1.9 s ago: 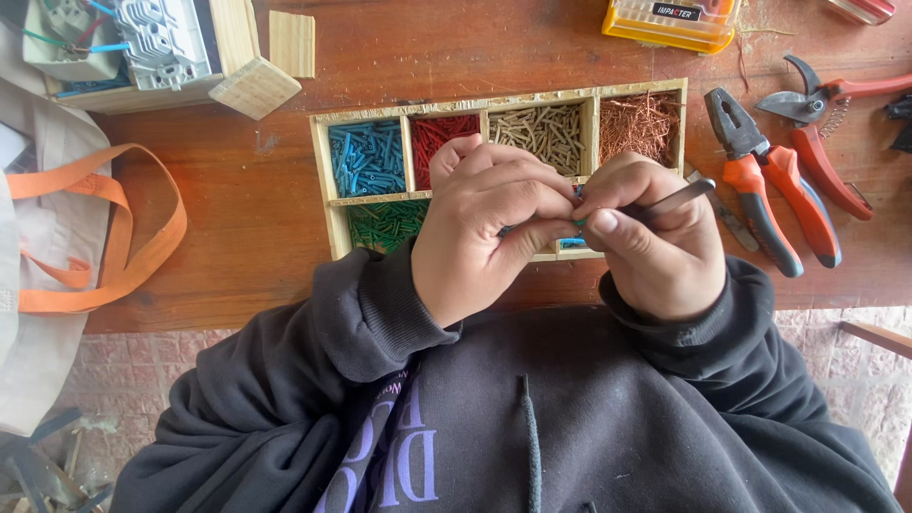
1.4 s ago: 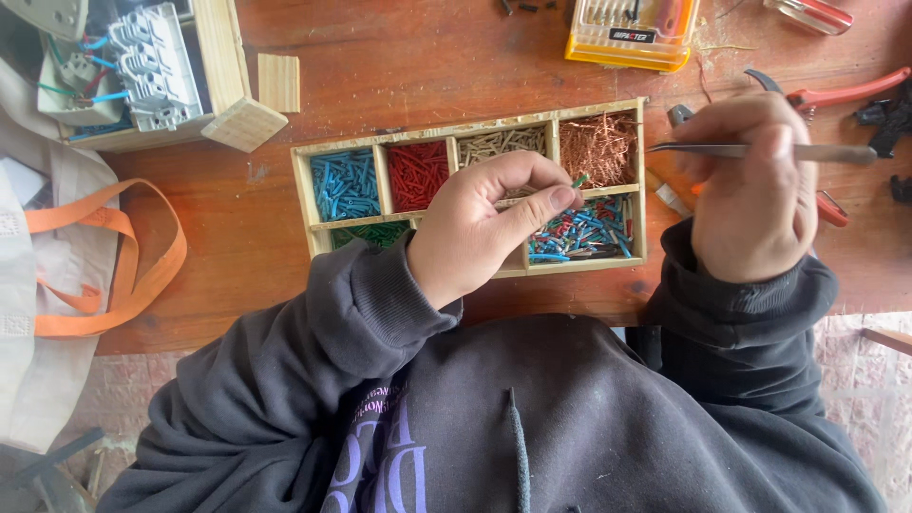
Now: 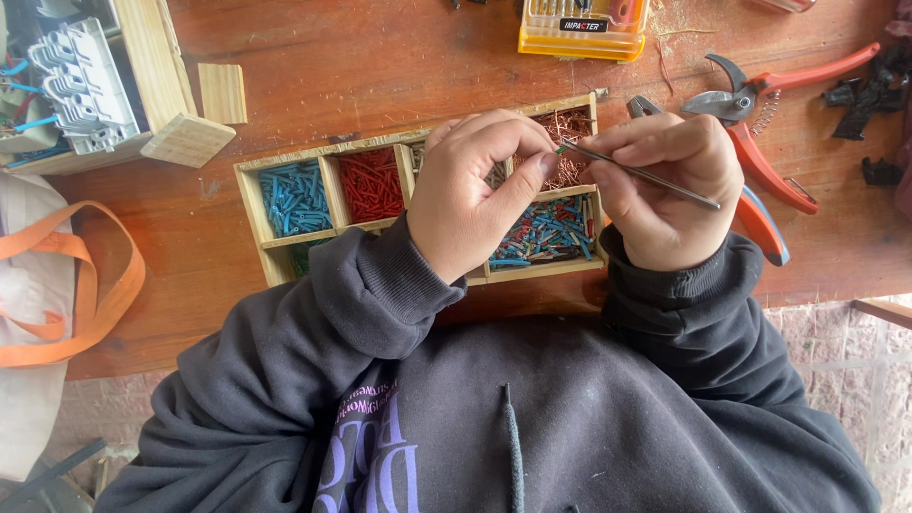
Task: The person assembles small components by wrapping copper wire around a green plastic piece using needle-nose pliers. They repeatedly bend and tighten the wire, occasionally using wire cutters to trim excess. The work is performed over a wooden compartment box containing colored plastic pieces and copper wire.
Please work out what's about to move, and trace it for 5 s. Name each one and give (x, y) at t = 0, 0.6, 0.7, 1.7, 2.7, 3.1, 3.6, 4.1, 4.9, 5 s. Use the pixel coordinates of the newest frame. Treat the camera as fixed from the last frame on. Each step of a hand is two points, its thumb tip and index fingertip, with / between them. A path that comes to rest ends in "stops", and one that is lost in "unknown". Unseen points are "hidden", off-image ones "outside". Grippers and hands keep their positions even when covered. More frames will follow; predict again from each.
metal tweezers: (641, 174) (636, 175) (631, 176) (589, 204) (601, 204) (583, 212) stops
small green insulated wire piece: (561, 148) (556, 153) (552, 157) (542, 156) (554, 154) (546, 157) (542, 161) stops
left hand: (553, 152)/(543, 175) (553, 158)/(552, 153) (560, 163)/(552, 154) (535, 163)/(520, 174) (553, 158)/(541, 174) (545, 162)/(527, 180) (536, 165)/(521, 180) stops
right hand: (596, 160)/(635, 161) (596, 161)/(630, 166) (589, 161)/(624, 171) (564, 169)/(571, 185) (572, 163)/(586, 180) (559, 172)/(563, 180) stops

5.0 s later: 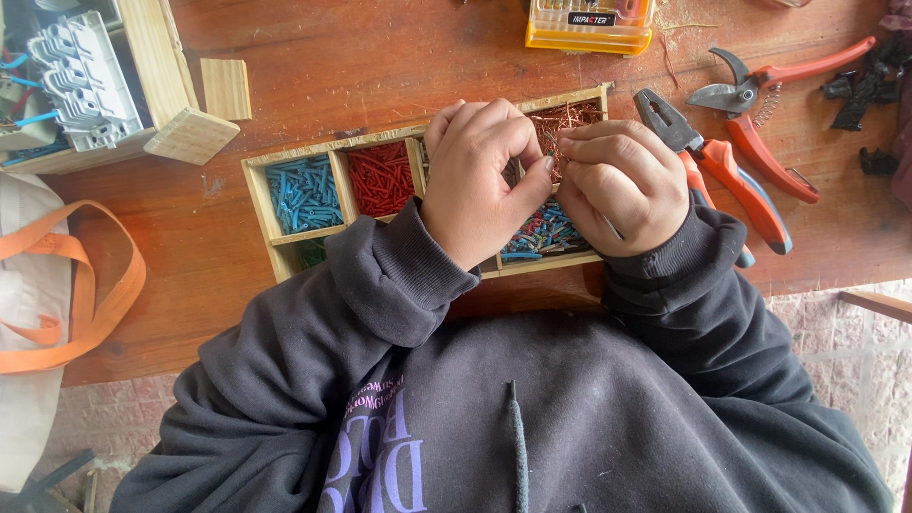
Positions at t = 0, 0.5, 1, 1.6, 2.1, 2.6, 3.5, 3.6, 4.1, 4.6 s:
metal tweezers: (597, 207) (597, 204) (600, 202) (599, 195) (615, 173) (644, 162) (625, 137) (625, 138) (630, 133) (676, 103)
small green insulated wire piece: (550, 158) (550, 159) (549, 161) (531, 160) (544, 134) (554, 134) (573, 157) (570, 158) (581, 154) (631, 129)
left hand: (547, 163)/(530, 176) (546, 164)/(527, 178) (544, 167)/(523, 181) (526, 169)/(507, 183) (540, 140)/(527, 154) (547, 142)/(547, 138) (576, 167)/(556, 165) (575, 162)/(558, 162) (582, 155)/(559, 167) (574, 150)/(559, 161)
right hand: (564, 167)/(571, 173) (562, 163)/(572, 172) (566, 157)/(575, 169) (571, 149)/(578, 168) (576, 140)/(592, 149) (606, 157)/(625, 146) (580, 163)/(572, 142) (571, 170)/(571, 147) (589, 148)/(591, 144) (645, 119)/(650, 123)

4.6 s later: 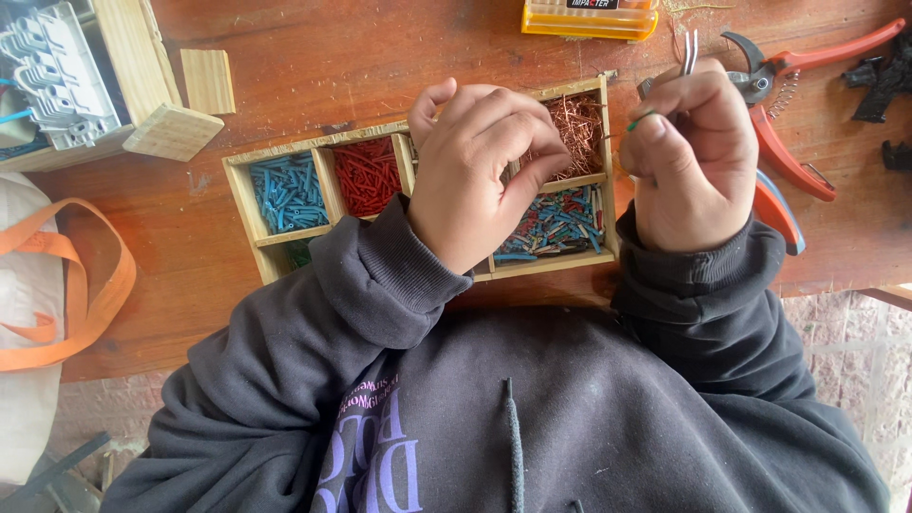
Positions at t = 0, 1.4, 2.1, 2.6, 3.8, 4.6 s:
metal tweezers: (683, 97) (613, 147) (602, 151) (602, 151) (593, 148) (606, 115)
small green insulated wire piece: (633, 125) (573, 159) (571, 168) (567, 172) hidden (559, 150)
left hand: (570, 148)/(555, 160) (574, 146)/(574, 146) (562, 164)/(554, 175) (564, 175)/(578, 155) (558, 146)/(532, 182) (568, 146)/(566, 150)
right hand: (648, 115)/(655, 118) (590, 161)/(589, 175) (580, 165)/(578, 176) (585, 169)/(583, 182) (568, 169)/(575, 170) (623, 134)/(576, 151)

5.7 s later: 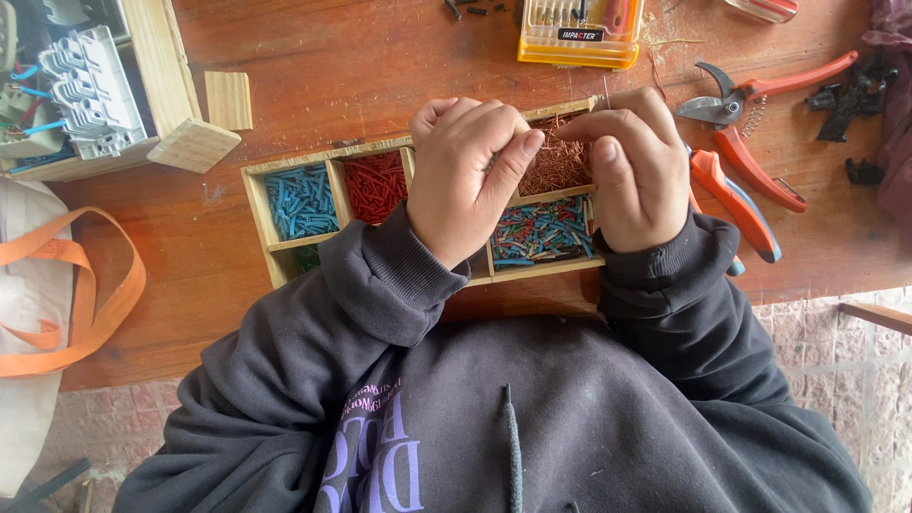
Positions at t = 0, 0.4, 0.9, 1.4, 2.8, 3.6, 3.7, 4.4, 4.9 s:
metal tweezers: (599, 127) (600, 126) (635, 139) (591, 154) (573, 155) (571, 167) (573, 167) (579, 169) (580, 164)
small green insulated wire piece: hidden hidden (552, 152) (550, 156) (558, 156) (557, 174) (557, 177) (571, 177) (570, 172)
left hand: (538, 130)/(518, 164) (545, 136)/(545, 146) (549, 150)/(548, 151) (558, 158)/(540, 158) (564, 158)/(547, 162) (568, 172)/(550, 173) (570, 181)/(552, 173) (572, 175)/(560, 177) (568, 163)/(543, 206)
right hand: (606, 138)/(561, 130) (602, 134)/(614, 87) (617, 137)/(586, 126) (591, 162)/(586, 146) (573, 163)/(570, 142) (574, 170)/(580, 184) (574, 172)/(588, 191) (581, 174)/(581, 184) (581, 167)/(583, 183)

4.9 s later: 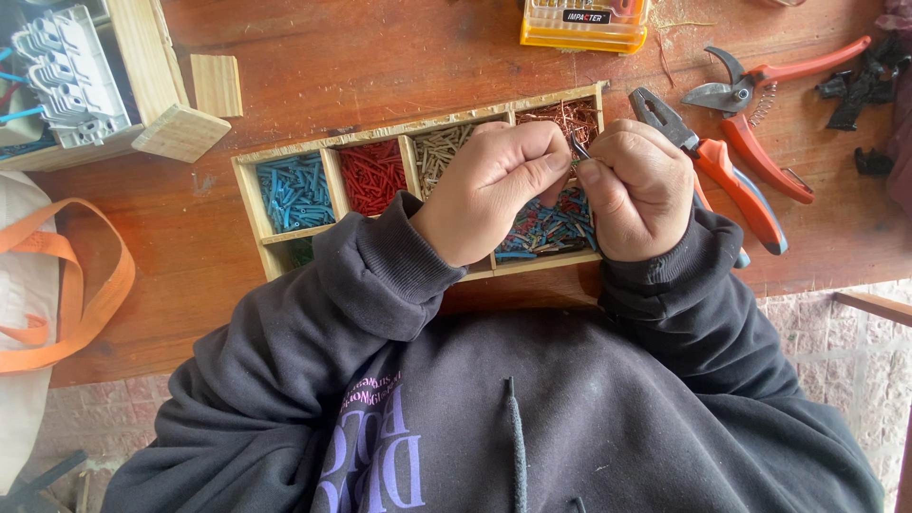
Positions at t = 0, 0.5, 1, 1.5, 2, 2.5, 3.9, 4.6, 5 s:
metal tweezers: (584, 154) (585, 153) (590, 160) (588, 159) (594, 151) (590, 149) (573, 147) (605, 135) (609, 141)
small green insulated wire piece: (574, 162) (577, 163) (579, 170) (577, 166) (571, 164) (576, 161) (519, 105) (526, 112) (525, 132)
left hand: (574, 153)/(547, 198) (567, 153)/(569, 162) (579, 164)/(563, 182) (570, 153)/(563, 200) (585, 186)/(572, 156) (574, 161)/(562, 166) (502, 111)/(520, 110) (510, 112)/(532, 116) (517, 126)/(532, 124)
right hand: (586, 158)/(587, 174) (590, 156)/(589, 177) (593, 162)/(591, 178) (587, 160)/(590, 188) (597, 155)/(596, 182) (593, 149)/(593, 182) (550, 126)/(572, 142) (583, 131)/(594, 118) (601, 139)/(596, 136)

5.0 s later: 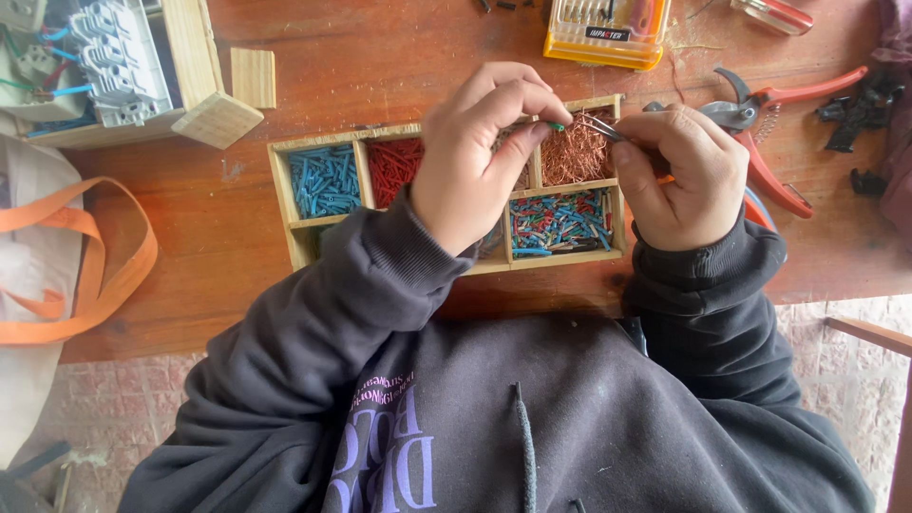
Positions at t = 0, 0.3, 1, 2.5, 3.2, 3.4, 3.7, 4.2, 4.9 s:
metal tweezers: (631, 143) (623, 153) (645, 147) hidden (541, 221) (533, 232) (528, 241) (485, 240) (508, 216)
small green insulated wire piece: (557, 127) (435, 183) hidden hidden hidden hidden hidden hidden hidden
left hand: (549, 121)/(565, 119) (419, 179)/(428, 175) (300, 241)/(333, 246) (334, 311)/(341, 254) (280, 288)/(329, 238) (280, 291)/(326, 243) (279, 272)/(324, 242) (277, 267)/(323, 240) (297, 240)/(315, 236)
right hand: (624, 140)/(619, 137) (618, 149)/(612, 141) (638, 148)/(628, 134) (398, 253)/(398, 241) (546, 216)/(544, 210) (517, 228)/(520, 223) (517, 238)/(515, 229) (463, 232)/(465, 229) (518, 203)/(517, 203)

